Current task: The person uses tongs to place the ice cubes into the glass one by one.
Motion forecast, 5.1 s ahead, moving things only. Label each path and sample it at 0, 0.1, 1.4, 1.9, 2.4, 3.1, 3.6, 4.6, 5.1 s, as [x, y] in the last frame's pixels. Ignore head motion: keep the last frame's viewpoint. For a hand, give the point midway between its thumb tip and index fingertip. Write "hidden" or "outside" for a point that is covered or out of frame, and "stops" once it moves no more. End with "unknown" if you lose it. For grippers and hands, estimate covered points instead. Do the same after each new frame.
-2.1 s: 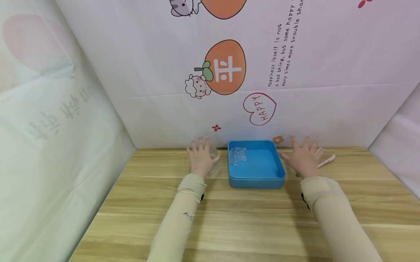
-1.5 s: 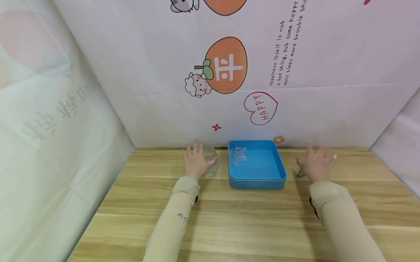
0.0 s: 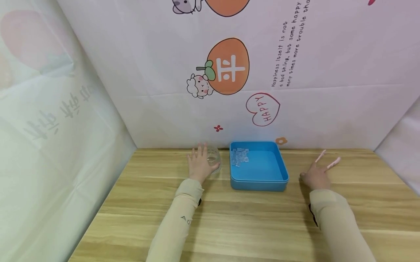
pink tongs: [319, 165] [320, 165] [328, 172] [325, 171] [319, 170] [319, 170] [320, 167] [309, 153] [300, 152]
right hand: [314, 168] [314, 169] [327, 177] [328, 176] [326, 176] [323, 175] [325, 170] [309, 152] [299, 151]

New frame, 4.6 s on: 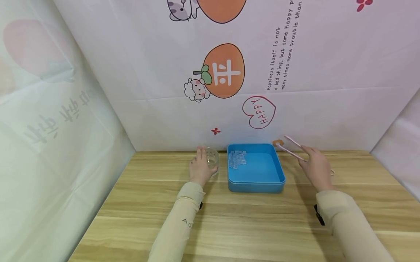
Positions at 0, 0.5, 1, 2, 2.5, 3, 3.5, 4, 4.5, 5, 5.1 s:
pink tongs: [304, 154] [295, 153] [285, 158] [270, 164] [265, 165] [264, 166] [264, 168] [264, 168] [266, 168] [265, 163] [266, 163]
clear glass: [210, 162] [210, 161] [211, 162] [216, 163] stops
right hand: [305, 154] [295, 152] [284, 156] [270, 164] [265, 165] [264, 166] [264, 167] [265, 168] [266, 167] [265, 163] [265, 162]

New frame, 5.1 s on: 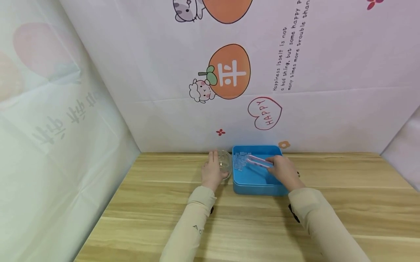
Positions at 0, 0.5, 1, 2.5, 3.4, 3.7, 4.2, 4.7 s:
pink tongs: [272, 165] [274, 159] [266, 157] [248, 163] [255, 161] [258, 161] [260, 168] [261, 172]
clear ice cube: [248, 158] [249, 152] [241, 150] [225, 158] hidden hidden hidden hidden
right hand: [271, 164] [274, 159] [266, 157] [249, 164] [253, 161] [258, 161] [260, 168] [259, 171]

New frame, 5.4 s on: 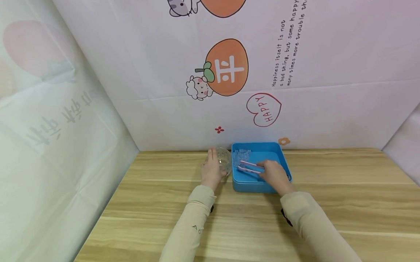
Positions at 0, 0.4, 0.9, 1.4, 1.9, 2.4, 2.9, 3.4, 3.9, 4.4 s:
pink tongs: [262, 170] [262, 171] [263, 171] [267, 167] [263, 160] [253, 159] [247, 162] stops
clear ice cube: [240, 165] [240, 166] [241, 165] [244, 159] [239, 152] [228, 151] [223, 156] [223, 156] hidden hidden
right hand: [261, 170] [261, 170] [262, 170] [266, 166] [262, 159] [252, 159] [246, 163] [245, 162] [246, 163] [248, 160]

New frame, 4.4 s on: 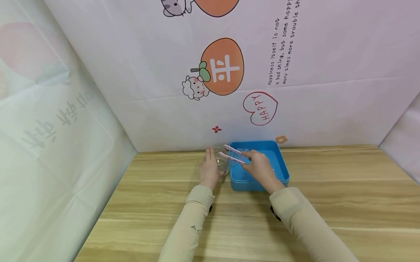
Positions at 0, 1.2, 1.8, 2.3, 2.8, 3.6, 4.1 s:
pink tongs: [246, 159] [254, 167] [254, 168] [255, 169] [258, 166] [259, 154] [250, 157]
clear ice cube: hidden [235, 162] [234, 163] [234, 162] [237, 158] [235, 144] [224, 151]
right hand: [245, 159] [254, 167] [253, 168] [254, 168] [258, 165] [259, 153] [250, 158]

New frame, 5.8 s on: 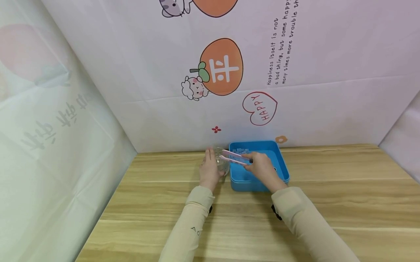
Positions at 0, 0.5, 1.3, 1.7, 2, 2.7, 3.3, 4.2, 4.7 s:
pink tongs: [247, 160] [248, 159] [260, 162] [257, 166] [256, 167] [256, 168] [255, 168] [259, 167] [261, 163]
right hand: [247, 161] [248, 160] [260, 161] [257, 165] [256, 166] [256, 167] [255, 167] [258, 165] [259, 161]

